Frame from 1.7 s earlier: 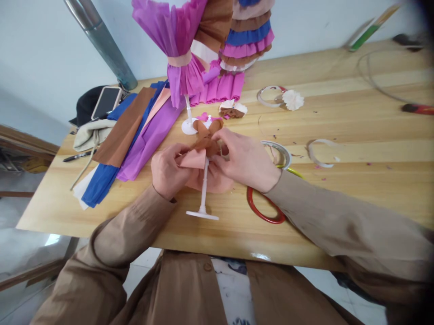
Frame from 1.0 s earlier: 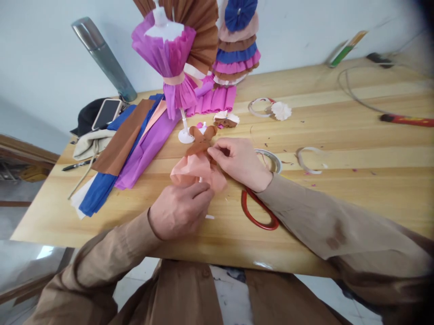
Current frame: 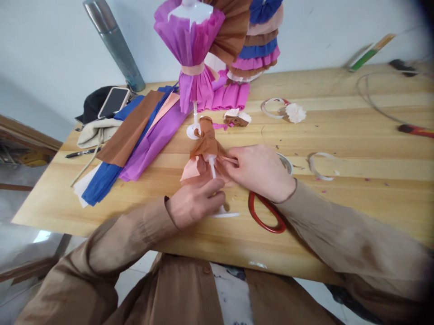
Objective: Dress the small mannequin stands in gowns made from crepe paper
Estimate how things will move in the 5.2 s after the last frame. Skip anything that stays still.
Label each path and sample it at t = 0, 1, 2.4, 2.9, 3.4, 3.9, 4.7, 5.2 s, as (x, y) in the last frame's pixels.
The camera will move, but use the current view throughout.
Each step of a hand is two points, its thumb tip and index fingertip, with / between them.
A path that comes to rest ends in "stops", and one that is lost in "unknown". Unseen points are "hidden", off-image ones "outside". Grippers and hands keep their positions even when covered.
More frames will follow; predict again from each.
small mannequin in brown and peach crepe paper dress: (209, 161) (211, 166) (221, 172) stops
left hand: (221, 198)/(218, 201) (220, 207)/(226, 209) (224, 188)/(233, 179) (226, 187)/(218, 195) (229, 186)/(224, 189) (229, 184)/(227, 179) (228, 183)/(228, 175) (226, 181)/(226, 177)
right hand: (221, 160)/(233, 169) (224, 159)/(230, 165) (235, 169)/(235, 173) (239, 160)/(239, 166) (236, 162)/(237, 168) (233, 161)/(237, 166) (234, 166)/(236, 168) (244, 165)/(240, 171)

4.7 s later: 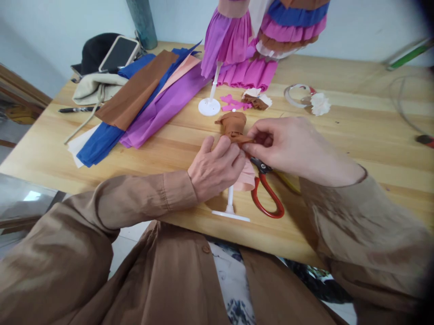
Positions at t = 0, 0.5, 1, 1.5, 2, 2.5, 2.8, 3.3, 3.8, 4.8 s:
small mannequin in brown and peach crepe paper dress: (233, 150) (233, 150) (232, 148) (230, 150) (230, 151) (230, 151) (230, 150) (230, 151) (229, 151) (224, 150)
left hand: (237, 161)/(237, 155) (235, 160)/(235, 157) (232, 163)/(236, 149) (223, 170)/(234, 153) (220, 169)/(231, 155) (220, 171)/(230, 158) (220, 169)/(226, 162) (219, 171)/(227, 162) (213, 171)/(229, 164) (216, 170)/(220, 165)
right hand: (248, 144)/(249, 147) (259, 145)/(253, 151) (252, 147)/(249, 151) (249, 152)/(245, 156) (243, 153)/(241, 151) (249, 137)/(234, 143) (254, 143)/(237, 151) (238, 156)/(230, 148) (232, 171)/(232, 167) (224, 167)/(224, 152)

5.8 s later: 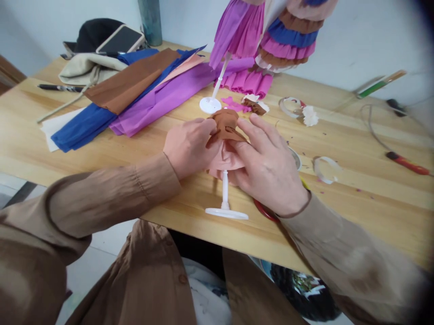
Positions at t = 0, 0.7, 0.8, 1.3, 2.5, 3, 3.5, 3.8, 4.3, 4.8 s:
left hand: (218, 140)/(211, 140) (212, 139)/(207, 146) (214, 140)/(205, 149) (206, 142)/(202, 151) (221, 149)/(233, 133) (232, 149)/(230, 136) (223, 164)/(220, 137) (222, 151)/(219, 117) (225, 153)/(224, 112) (226, 140)/(226, 144)
right hand: (217, 165)/(224, 144) (225, 163)/(223, 142) (225, 164)/(221, 142) (237, 208)/(219, 200) (210, 239)/(220, 225) (228, 135)/(224, 137) (235, 129)/(239, 137) (235, 130)/(237, 134) (239, 133)/(236, 137) (242, 131)/(247, 136)

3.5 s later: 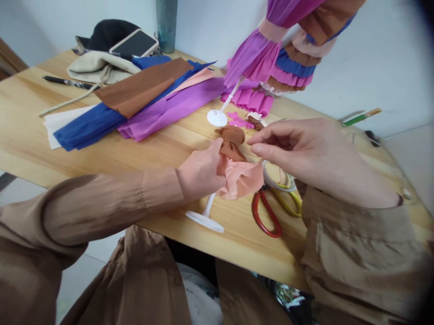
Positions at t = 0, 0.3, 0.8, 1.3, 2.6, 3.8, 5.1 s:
small mannequin in brown and peach crepe paper dress: (229, 165) (232, 162) (232, 165) (241, 168) (238, 166) (236, 164) (235, 162)
left hand: (230, 178)/(228, 151) (231, 166)/(230, 132) (234, 167)/(236, 129) (239, 158)/(237, 159) (241, 161)/(225, 172) (233, 160)/(223, 163) (223, 175)/(225, 159)
right hand: (249, 148)/(252, 155) (249, 149)/(249, 152) (251, 151)/(247, 155) (253, 149)/(258, 155) (258, 146)/(263, 151) (262, 154)/(269, 170) (265, 157)/(268, 169)

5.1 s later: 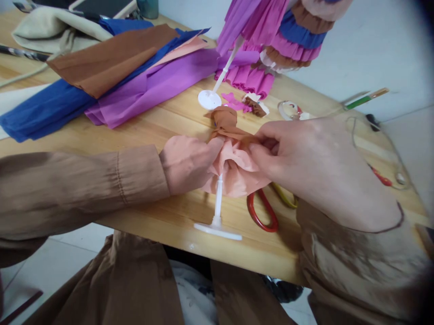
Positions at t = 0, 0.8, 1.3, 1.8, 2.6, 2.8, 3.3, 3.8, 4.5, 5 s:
small mannequin in brown and peach crepe paper dress: (227, 152) (224, 150) (226, 153) (223, 151) (220, 147) (220, 146) (218, 147) (217, 147) (215, 146) (210, 145)
left hand: (213, 166)/(216, 148) (206, 164)/(214, 145) (204, 164)/(218, 142) (207, 162)/(209, 151) (209, 159)/(214, 145) (205, 158)/(212, 147) (207, 159)/(208, 156) (203, 167)/(204, 163) (193, 145)/(195, 141) (197, 138)/(187, 150)
right hand: (261, 144)/(265, 158) (236, 130)/(229, 129) (219, 127)/(214, 136) (213, 129)/(207, 140) (224, 146)/(213, 129) (215, 166)/(200, 125) (221, 138)/(206, 120) (220, 136)/(205, 122) (216, 138)/(202, 126) (214, 203)/(193, 181)

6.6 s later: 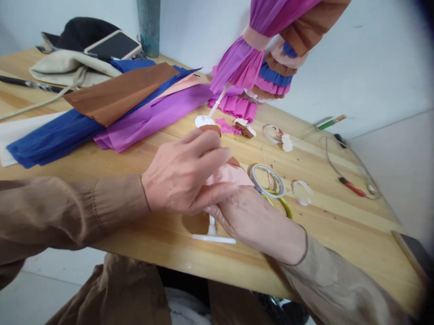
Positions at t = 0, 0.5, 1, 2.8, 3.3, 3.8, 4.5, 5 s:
small mannequin in brown and peach crepe paper dress: (214, 167) (213, 165) (222, 172) (267, 148) (266, 132) (266, 114) (269, 122) (292, 132)
left hand: (239, 191)/(229, 162) (240, 192)/(231, 176) (233, 196)/(242, 181) (250, 176)/(251, 175) unknown
right hand: (200, 198)/(194, 180) (198, 194)/(198, 186) (208, 204)/(203, 214) (217, 202)/(207, 192) (272, 196)/(247, 185) (307, 163)/(279, 182) (288, 173)/(275, 198) (274, 181)/(262, 202)

